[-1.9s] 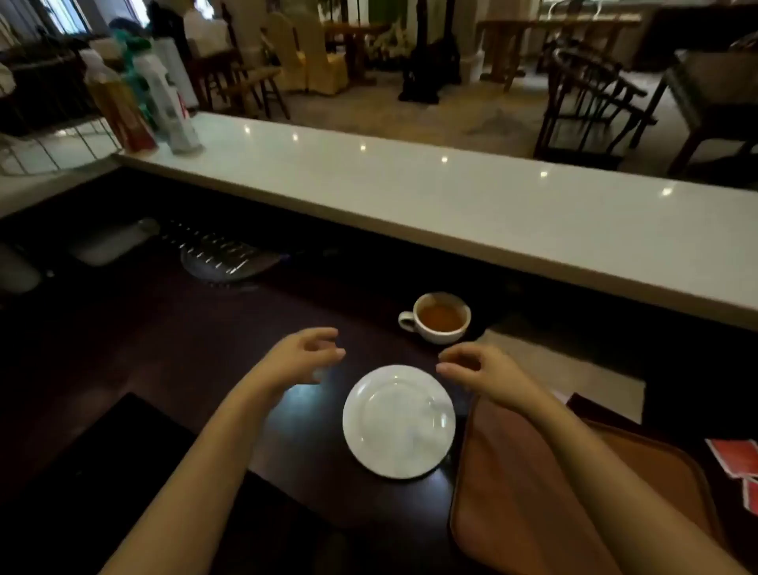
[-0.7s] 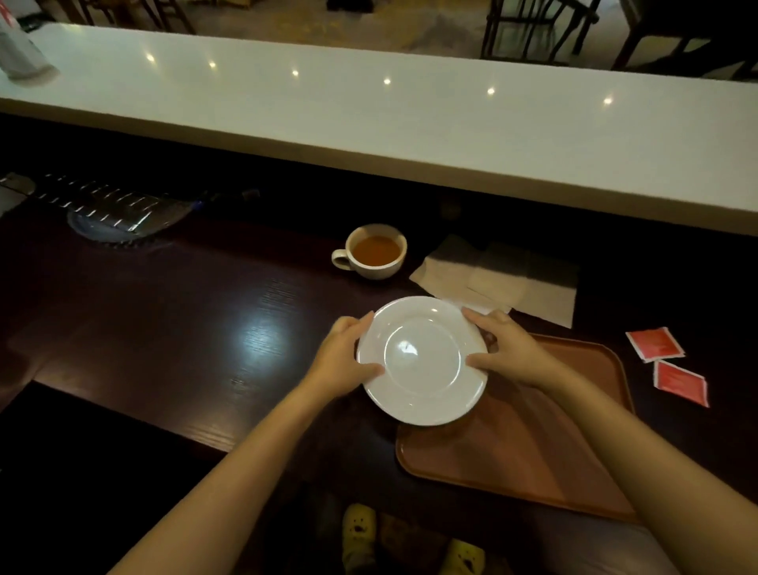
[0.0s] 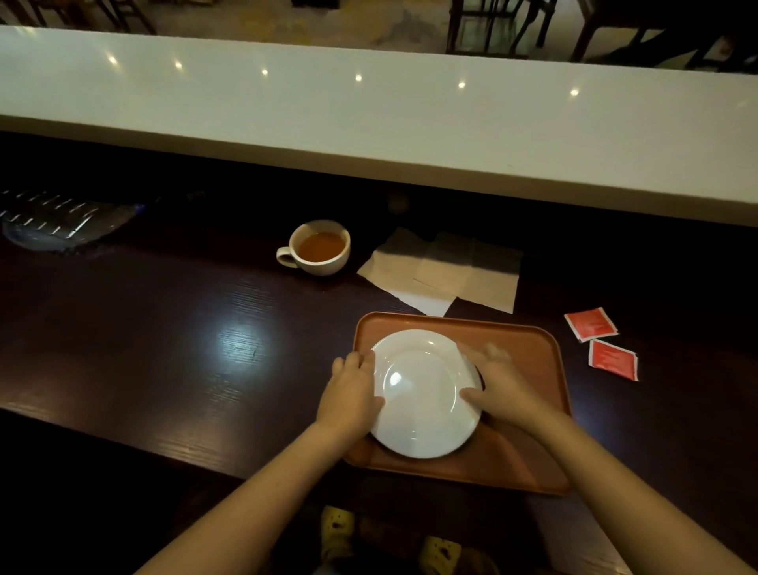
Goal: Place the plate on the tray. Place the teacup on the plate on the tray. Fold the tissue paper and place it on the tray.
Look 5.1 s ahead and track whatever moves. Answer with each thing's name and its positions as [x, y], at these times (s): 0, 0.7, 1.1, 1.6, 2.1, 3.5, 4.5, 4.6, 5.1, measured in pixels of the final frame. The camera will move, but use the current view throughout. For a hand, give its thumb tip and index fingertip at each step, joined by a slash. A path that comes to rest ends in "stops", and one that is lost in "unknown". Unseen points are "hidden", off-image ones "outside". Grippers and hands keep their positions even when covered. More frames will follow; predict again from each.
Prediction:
white teacup with tea: [320, 248] [320, 248] [321, 248] [325, 256] [381, 313] [423, 373] stops
white tissue paper: [470, 272] [470, 272] [470, 272] [470, 272] [470, 272] [470, 272] [463, 274] [460, 265] [438, 280]
left hand: [381, 390]/[369, 341] [307, 274]/[268, 227] [306, 276]/[300, 232] [314, 288]/[306, 242] [373, 354]/[355, 292] [398, 303]/[392, 275] [465, 273]/[461, 273] [451, 267]/[444, 280] [411, 274]/[411, 273]
right hand: [460, 389]/[452, 337] [344, 284]/[371, 244] [325, 278]/[347, 237] [327, 286]/[340, 244] [388, 349]/[405, 287] [502, 322]/[504, 297] [472, 268]/[468, 262] [459, 269]/[462, 247] [464, 259]/[468, 253]

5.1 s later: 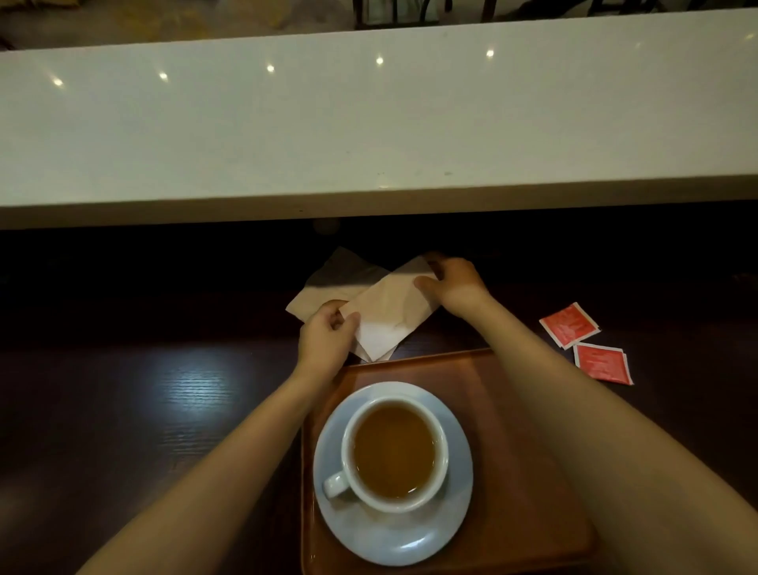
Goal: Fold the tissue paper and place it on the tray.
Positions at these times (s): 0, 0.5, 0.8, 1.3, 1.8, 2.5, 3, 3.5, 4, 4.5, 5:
white tissue paper: [391, 309] [402, 311] [408, 311] [409, 306] [497, 335] [510, 414] [513, 432] stops
white tissue paper: [334, 286] [334, 286] [334, 286] [334, 286] [334, 286] [334, 286] [365, 304] [360, 299] [362, 301] [358, 305] [367, 299]
left hand: [356, 313]/[356, 310] [410, 331]/[398, 310] [395, 309]/[395, 308] [401, 303]/[395, 303] [476, 335]/[474, 316] [537, 522]/[512, 461] [369, 330]/[369, 308] [378, 331]/[364, 305] [329, 306]/[330, 298] [341, 325]/[331, 297] [342, 307]/[347, 297]
right hand: [416, 278]/[419, 267] [430, 304]/[424, 302] [426, 288]/[419, 286] [450, 306]/[447, 275] [519, 295]/[516, 296] [499, 366]/[495, 352] [435, 320]/[426, 293] [410, 308]/[405, 304] [379, 266]/[377, 267] [379, 307]/[372, 284] [381, 285]/[380, 281]

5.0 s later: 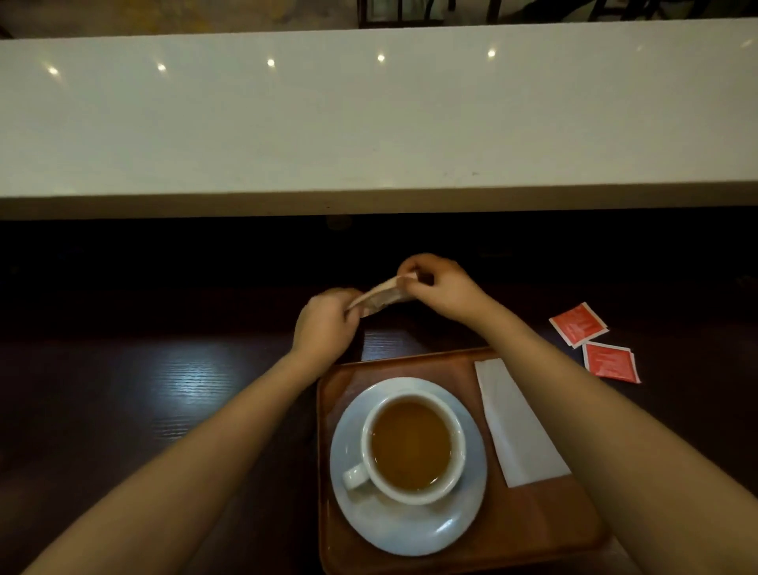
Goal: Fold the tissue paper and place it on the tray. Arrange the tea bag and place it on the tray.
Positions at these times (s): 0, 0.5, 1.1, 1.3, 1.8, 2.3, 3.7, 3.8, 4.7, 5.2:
white tissue paper: [383, 295] [529, 364] [541, 426] [557, 428] stops
red tea bag packets: [595, 344] [595, 344] [595, 344] [595, 344] [609, 354] [623, 332] [606, 340] [619, 353] [635, 431] [595, 466]
left hand: [357, 303]/[362, 293] [515, 400]/[492, 338] [544, 481]/[513, 435] [568, 476]/[542, 422] [610, 386]/[606, 342] [613, 336]/[617, 325] [584, 321]/[579, 310] [593, 328]/[594, 325] [614, 440]/[584, 406] [577, 462]/[566, 436]
right hand: [397, 282]/[397, 278] [543, 301]/[542, 303] [535, 348]/[526, 340] [575, 350]/[576, 324] [618, 376]/[622, 345] [646, 344]/[636, 324] [622, 350]/[612, 288] [635, 375]/[618, 299] [642, 458]/[609, 387] [586, 505]/[578, 422]

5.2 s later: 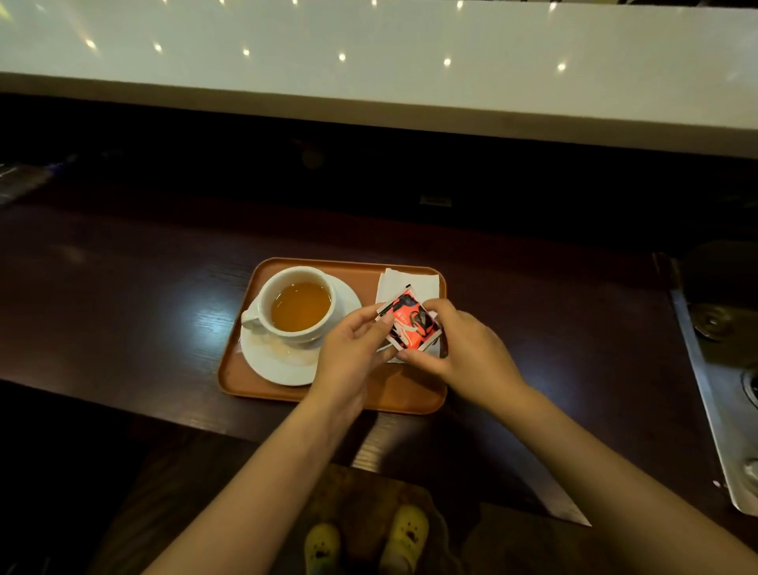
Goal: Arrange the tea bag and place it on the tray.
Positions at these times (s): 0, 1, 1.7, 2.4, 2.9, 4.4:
white tissue paper: [406, 292] [406, 292] [406, 292] [405, 313] [409, 314] [401, 318]
red tea bag packets: [409, 322] [406, 352] [408, 380] [412, 387] stops
left hand: [392, 313]/[398, 302] [385, 352]/[383, 333] [383, 374]/[381, 355] [391, 326]/[397, 303] [390, 338]/[401, 317] [246, 335]/[259, 306]
right hand: [397, 352]/[418, 302] [412, 348]/[431, 342] [409, 391]/[407, 354] [424, 307]/[415, 283] [419, 314]/[412, 289] [337, 328]/[331, 288]

